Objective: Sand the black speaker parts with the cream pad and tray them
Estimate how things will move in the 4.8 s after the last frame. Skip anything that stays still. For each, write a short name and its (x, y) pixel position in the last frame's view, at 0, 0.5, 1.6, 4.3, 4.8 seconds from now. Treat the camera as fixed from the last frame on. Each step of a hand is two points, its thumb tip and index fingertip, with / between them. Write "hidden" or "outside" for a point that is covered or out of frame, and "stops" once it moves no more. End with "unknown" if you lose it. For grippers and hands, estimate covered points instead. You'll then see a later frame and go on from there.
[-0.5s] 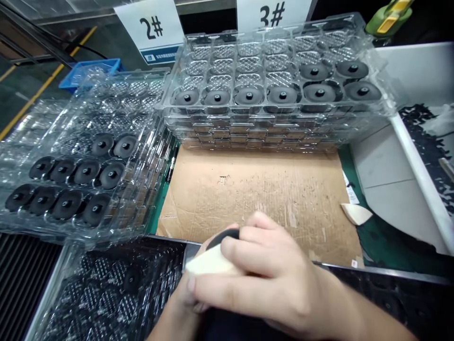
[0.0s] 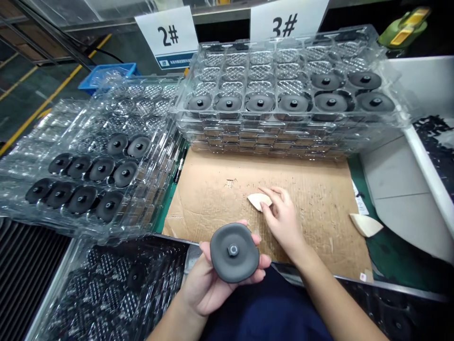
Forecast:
black speaker part: (234, 252) (232, 239) (248, 282) hidden hidden
left hand: (208, 244)/(241, 226) (210, 227)/(235, 210) (264, 323)/(231, 219) (241, 243)/(246, 223) (211, 220)/(214, 208)
right hand: (264, 203)/(259, 189) (278, 215)/(266, 217) (266, 300)/(263, 290) unknown

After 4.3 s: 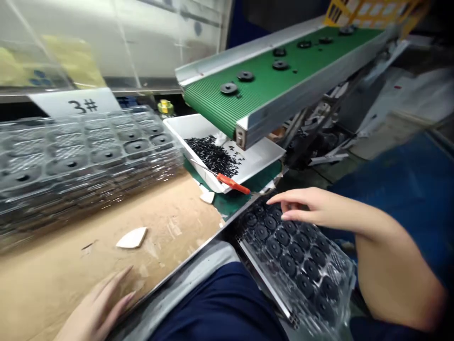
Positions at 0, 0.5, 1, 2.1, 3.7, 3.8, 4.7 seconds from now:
black speaker part: (228, 89) (219, 92) (129, 170) (17, 310) hidden hidden (37, 300)
cream sanding pad: (133, 238) (133, 238) (133, 238) (103, 269) (50, 282) (1, 328) (0, 314)
left hand: (127, 298)/(128, 272) (61, 319)/(62, 299) (38, 314)/(42, 301) outside/(24, 297) unknown
right hand: (283, 215)/(272, 204) (202, 83)/(219, 75) (135, 178)/(133, 157) (112, 263)/(101, 261) (20, 310)/outside (25, 301)/outside (71, 265)/(29, 265)

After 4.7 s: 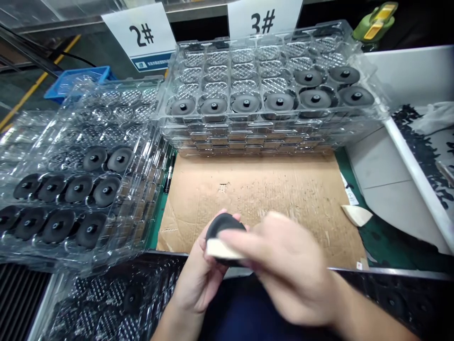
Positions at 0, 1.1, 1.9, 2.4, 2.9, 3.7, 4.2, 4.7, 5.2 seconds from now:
black speaker part: (226, 237) (225, 244) (229, 246) (233, 258) (238, 271) hidden hidden (220, 258) (227, 238)
cream sanding pad: (223, 250) (268, 209) (261, 227) (203, 244) (245, 226) (221, 263) (240, 235) (251, 219) (200, 247)
left hand: (216, 242)/(220, 215) (221, 255)/(220, 217) (208, 265)/(223, 219) unknown
right hand: (262, 237)/(242, 218) (274, 223)/(258, 205) (270, 230)/(256, 219) (239, 284)/(212, 252) (268, 234)/(242, 225) (251, 276)/(219, 273) (250, 287)/(218, 287) (261, 221)/(248, 212) (242, 278)/(217, 251)

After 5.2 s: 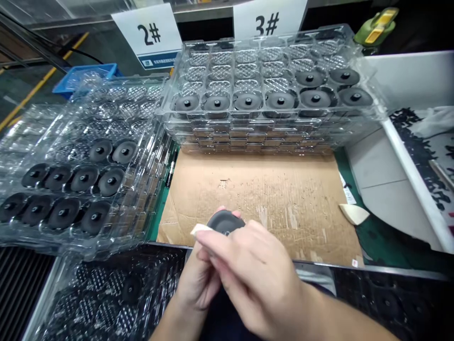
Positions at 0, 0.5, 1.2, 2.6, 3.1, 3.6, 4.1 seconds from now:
black speaker part: (226, 227) (222, 238) (225, 255) (225, 244) (245, 251) outside hidden
cream sanding pad: (201, 231) (237, 233) (252, 221) (227, 263) (244, 222) (251, 215) (251, 215)
left hand: (210, 241)/(216, 213) (204, 243)/(215, 215) (200, 266)/(226, 226) (229, 246)/(231, 217) (242, 252)/(239, 218) outside/(258, 284) unknown
right hand: (238, 259)/(216, 233) (253, 244)/(227, 237) (262, 228)/(247, 219) (241, 273)/(214, 256) (283, 261)/(249, 249) (268, 220)/(259, 208) (290, 319)/(275, 294)

